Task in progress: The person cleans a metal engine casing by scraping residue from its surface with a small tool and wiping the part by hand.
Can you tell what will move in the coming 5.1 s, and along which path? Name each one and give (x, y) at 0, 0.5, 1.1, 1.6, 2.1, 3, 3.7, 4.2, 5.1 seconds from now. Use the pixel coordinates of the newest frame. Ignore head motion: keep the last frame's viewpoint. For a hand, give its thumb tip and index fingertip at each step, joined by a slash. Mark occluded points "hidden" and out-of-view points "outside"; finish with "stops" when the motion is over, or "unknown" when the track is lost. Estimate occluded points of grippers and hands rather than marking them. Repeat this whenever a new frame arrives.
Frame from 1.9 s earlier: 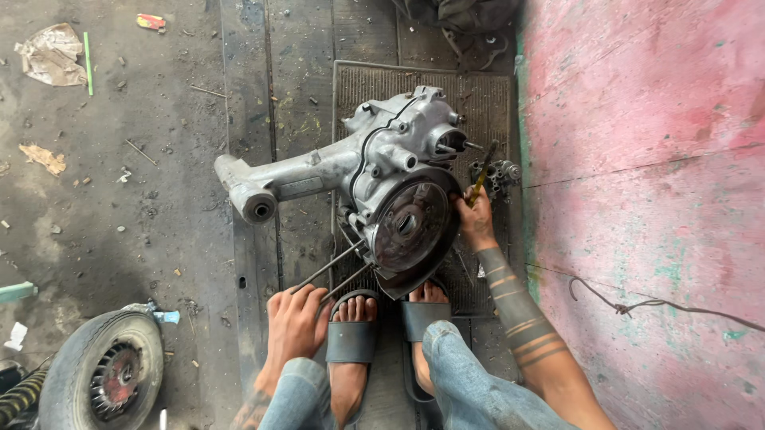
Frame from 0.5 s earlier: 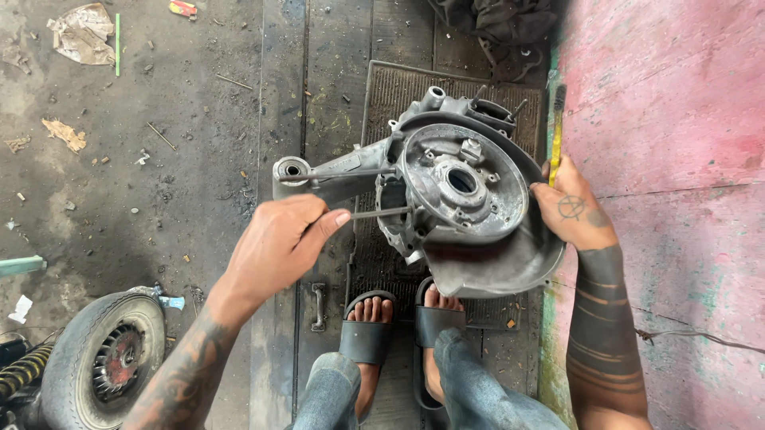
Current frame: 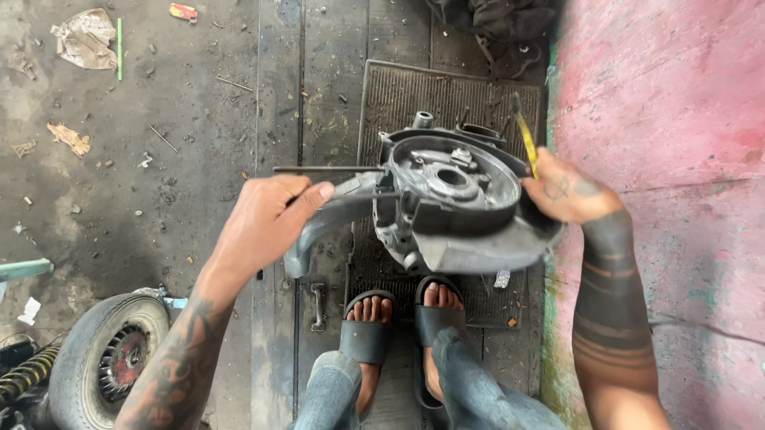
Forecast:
grey metal engine casing: (445, 201) (414, 163) (400, 132) (413, 137) (430, 158) (434, 171) (426, 162) stops
yellow-handled wire brush: (527, 141) (486, 69) (498, 1) (493, 16) (525, 52) (636, 76) (495, 179) (494, 182) (494, 204)
left hand: (325, 186)/(296, 223) (299, 105)/(278, 130) (260, 83)/(258, 65) (422, 200)/(417, 128) (412, 193)/(442, 149) (412, 215)/(441, 163) (382, 228)/(395, 189) (382, 231)/(393, 190) (385, 236)/(395, 196)
right hand: (525, 177)/(533, 173) (490, 97)/(501, 103) (463, 38)/(472, 40) (470, 55)/(477, 56) (492, 94)/(504, 97) (593, 83)/(605, 83) (501, 221)/(505, 191) (500, 226)/(503, 194) (504, 240)/(503, 215)

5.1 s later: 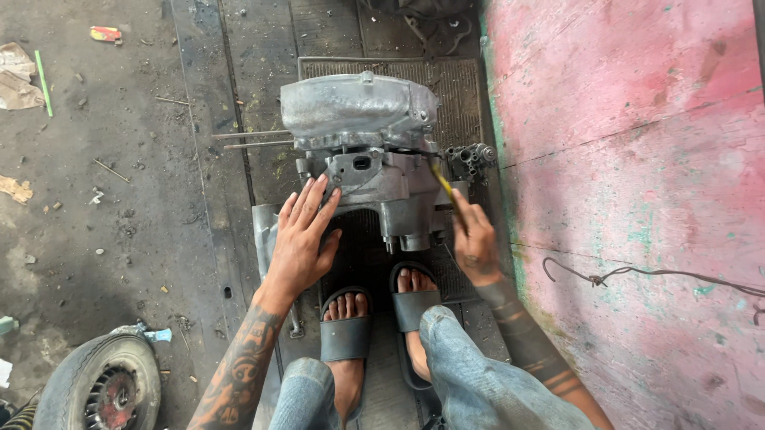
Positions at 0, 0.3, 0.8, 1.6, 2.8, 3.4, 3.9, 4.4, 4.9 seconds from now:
yellow-handled wire brush: (443, 183) (474, 205) (450, 186) (435, 207) (311, 243) (283, 274) (274, 289) (273, 274) (266, 247)
left hand: (340, 234)/(339, 193) (337, 232)/(336, 191) (335, 228)/(334, 186) (320, 226)/(331, 190) (261, 294)/(261, 289) (256, 333)/(256, 340) outside outside (94, 181)/(90, 179)
right hand: (459, 216)/(454, 192) (478, 228)/(481, 201) (454, 209)/(455, 181) (461, 229)/(446, 209) (329, 254)/(329, 252) (303, 275)/(308, 274) (292, 287)/(299, 282) (290, 272)/(298, 264) (297, 256)/(278, 245)

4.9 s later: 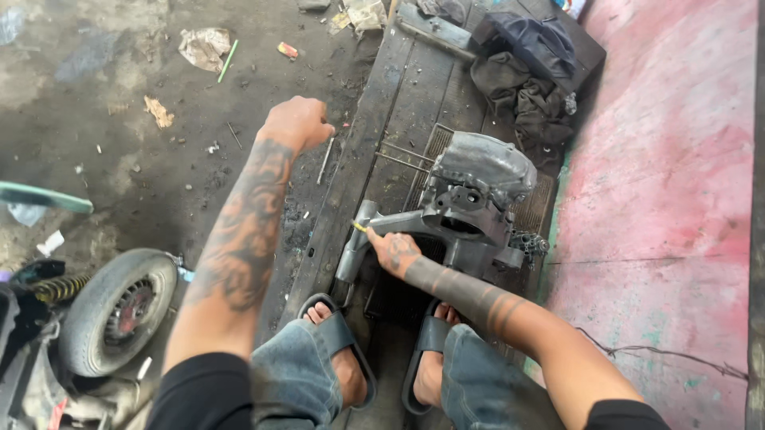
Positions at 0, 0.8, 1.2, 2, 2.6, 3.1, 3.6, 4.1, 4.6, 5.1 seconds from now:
yellow-handled wire brush: (361, 228) (389, 211) (373, 215) (374, 222) (392, 223) (403, 222) (417, 225) (417, 225) (385, 221) (387, 209)
left hand: (328, 129)/(319, 128) (368, 255)/(350, 221) stops
right hand: (381, 245)/(368, 232) (397, 238)/(394, 219) (367, 238)/(370, 217) (373, 254)/(378, 228) (395, 252)/(396, 229) (403, 252)/(404, 230) (412, 255)/(417, 233) (408, 255)/(416, 233) (389, 253)/(386, 226) (384, 237)/(388, 216)

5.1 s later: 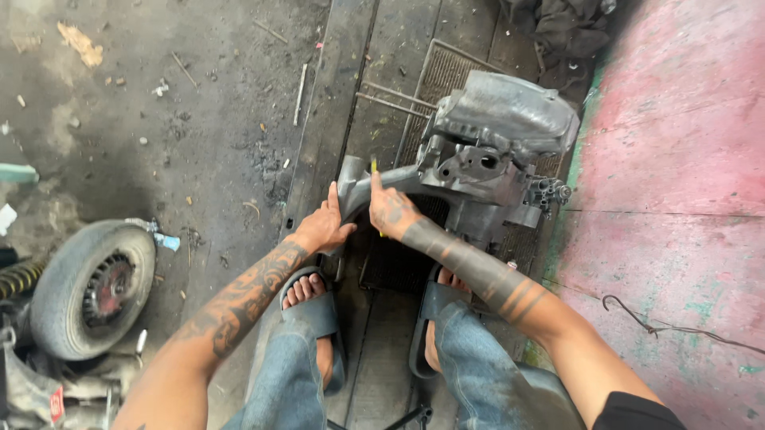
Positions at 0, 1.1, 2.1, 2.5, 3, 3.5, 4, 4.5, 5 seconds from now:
grey metal engine casing: (484, 159) (446, 147) (438, 153) (445, 154) (454, 156) (454, 157) (441, 153) (432, 153) (435, 155)
yellow-handled wire brush: (374, 168) (567, 200) (521, 214) (532, 218) (528, 230) (528, 210) (537, 184) (539, 177) (540, 170)
left hand: (355, 228)/(332, 185) (359, 212)/(345, 162) stops
right hand: (373, 204)/(376, 176) (575, 211)/(572, 202) (517, 234)/(517, 226) (534, 236)/(530, 229) (530, 247)/(527, 244) (530, 225)/(523, 224) (540, 198)/(535, 196) (541, 189)/(539, 189) (544, 186)/(544, 184)

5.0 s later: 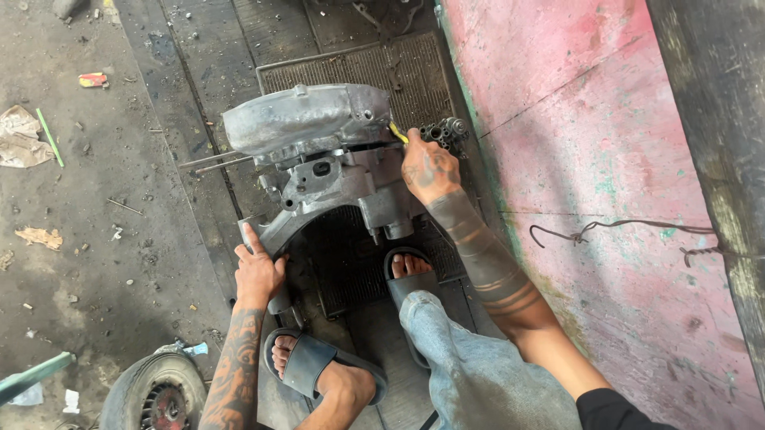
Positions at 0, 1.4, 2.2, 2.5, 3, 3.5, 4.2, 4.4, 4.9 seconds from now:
yellow-handled wire brush: (398, 134) (404, 145) (403, 152) (406, 161) (408, 172) stops
right hand: (409, 148)/(413, 142) (416, 161)/(425, 157) (412, 170)/(418, 172) (408, 180)/(418, 180) (403, 190)/(414, 194) (398, 182)/(402, 178) (408, 173)/(409, 179) (405, 174)/(404, 184) (408, 174)/(404, 185)

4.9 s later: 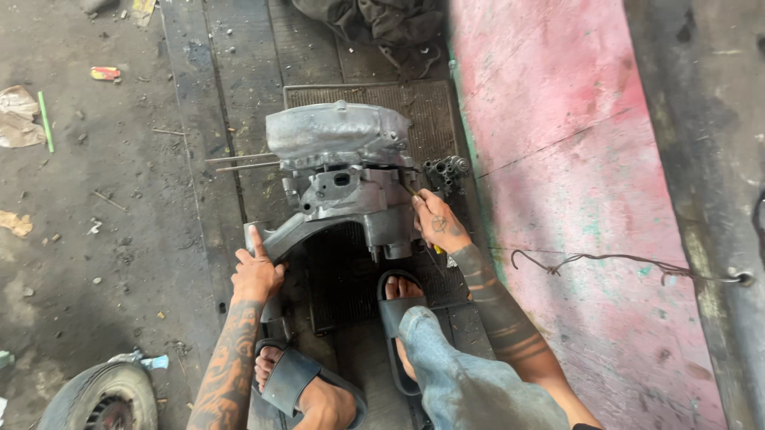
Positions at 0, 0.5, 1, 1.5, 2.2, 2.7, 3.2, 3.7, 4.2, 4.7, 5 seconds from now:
yellow-handled wire brush: (416, 198) (413, 192) (414, 188) (416, 191) (416, 195) (403, 201) (411, 190) (410, 180) (405, 180) (412, 183) (418, 184)
right hand: (417, 200)/(411, 210) (414, 192)/(408, 206) (419, 192)/(416, 202) (414, 198)/(413, 203) (407, 199)/(406, 205) (396, 200)/(397, 208) (407, 193)/(403, 202) (412, 191)/(407, 200) (410, 191)/(406, 203) (413, 190)/(409, 202) (420, 187)/(415, 195)

